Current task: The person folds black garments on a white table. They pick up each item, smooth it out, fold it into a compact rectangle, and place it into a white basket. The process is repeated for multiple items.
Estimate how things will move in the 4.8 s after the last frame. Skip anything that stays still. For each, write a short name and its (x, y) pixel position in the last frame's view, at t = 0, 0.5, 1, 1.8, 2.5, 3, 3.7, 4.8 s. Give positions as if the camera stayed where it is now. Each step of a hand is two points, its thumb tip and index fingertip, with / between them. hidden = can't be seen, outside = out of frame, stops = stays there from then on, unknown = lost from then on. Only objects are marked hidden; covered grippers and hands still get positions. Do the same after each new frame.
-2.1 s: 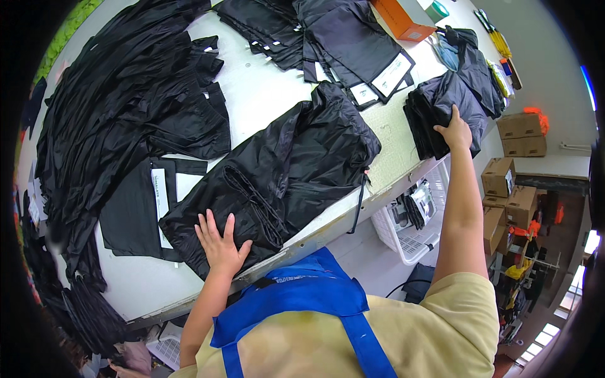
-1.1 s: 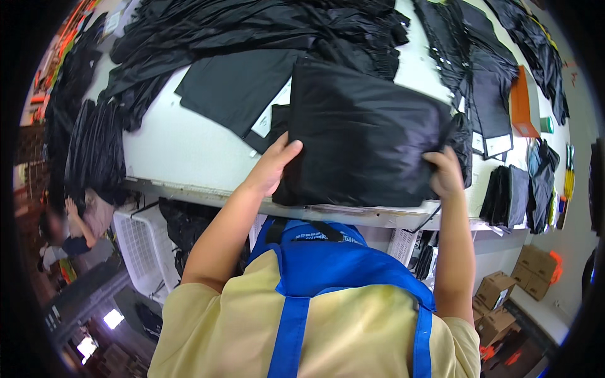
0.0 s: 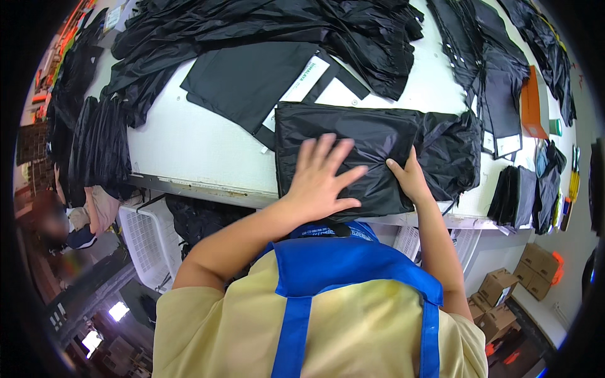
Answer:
black rain trousers: (444, 156) (437, 158) (416, 135) (403, 156) (395, 169) (402, 150) (379, 150) (338, 159)
left hand: (353, 205)/(362, 172) (372, 197)/(400, 174) (420, 141)/(420, 109) (372, 218)/(391, 196) (360, 151)/(347, 136) (389, 181)/(383, 166) (343, 180)/(346, 170) (267, 164)/(262, 155)
right hand: (389, 161)/(406, 139) (473, 146)/(472, 140) (403, 189)/(406, 160) (442, 140)/(456, 121) (422, 173)/(432, 175) (429, 151)/(434, 125) (383, 180)/(407, 137) (355, 167)/(352, 120)

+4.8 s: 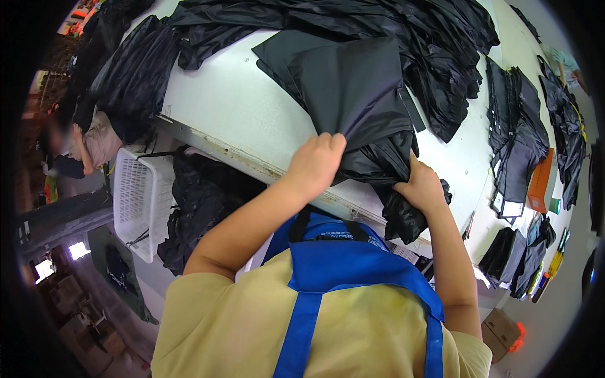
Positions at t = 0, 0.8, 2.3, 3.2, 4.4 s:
black rain trousers: (392, 175) (406, 211) (369, 199) (366, 214) (390, 157)
black fabric storage pouch: (352, 90) (408, 106) (388, 133) (379, 139) (433, 172)
left hand: (330, 156)/(332, 146) (352, 169)/(348, 128) (369, 172)/(366, 153) (368, 196)/(360, 159) (379, 137)/(371, 116)
right hand: (400, 187)/(410, 147) (411, 172)/(409, 147) (394, 163)/(402, 141) (369, 160)/(379, 140) (384, 214)/(385, 210)

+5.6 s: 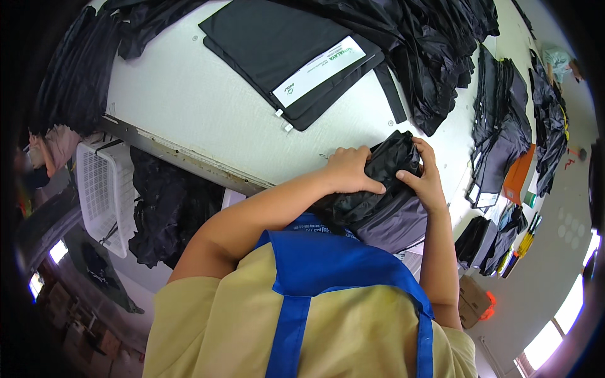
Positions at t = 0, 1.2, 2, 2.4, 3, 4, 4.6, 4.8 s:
black rain trousers: (380, 178) (387, 212) (377, 199) (364, 204) (362, 196) (365, 174) (372, 178) (373, 176)
black fabric storage pouch: (395, 222) (410, 241) (398, 236) (406, 224) (407, 213) (410, 194) (415, 185) (413, 184)
left hand: (379, 193)/(363, 158) (382, 194)/(389, 190) (374, 169)/(366, 164) (388, 152)/(382, 147) (382, 157)/(376, 155) (350, 152)/(351, 151) (355, 181)/(351, 181) (355, 181)/(349, 179)
right hand: (396, 175)/(411, 144) (423, 213)/(426, 173) (413, 177)/(422, 163) (387, 168)/(397, 150) (381, 148)/(395, 141) (348, 223)/(374, 193) (374, 194)/(371, 175) (367, 191)/(372, 168)

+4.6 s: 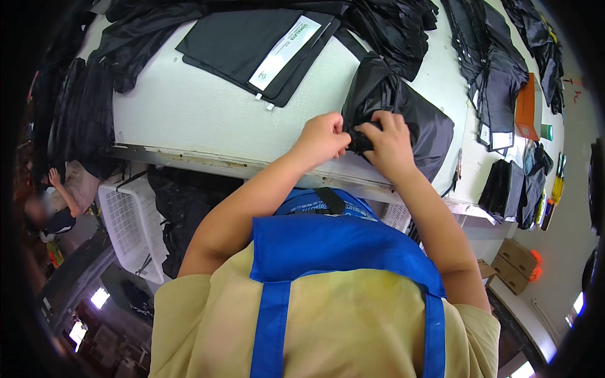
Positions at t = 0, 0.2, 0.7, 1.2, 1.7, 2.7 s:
black fabric storage pouch: (408, 128) (405, 126) (398, 124) (392, 123) (394, 123) (383, 118)
left hand: (347, 139)/(343, 139) (346, 138)/(340, 137) (335, 141)/(331, 129) (356, 120)/(352, 116) (358, 119)/(351, 112) (338, 175)/(343, 139)
right hand: (371, 149)/(361, 129) (362, 146)/(359, 121) (358, 136)/(363, 105) (345, 128)/(347, 100) (342, 164)/(340, 156) (372, 81)/(379, 79)

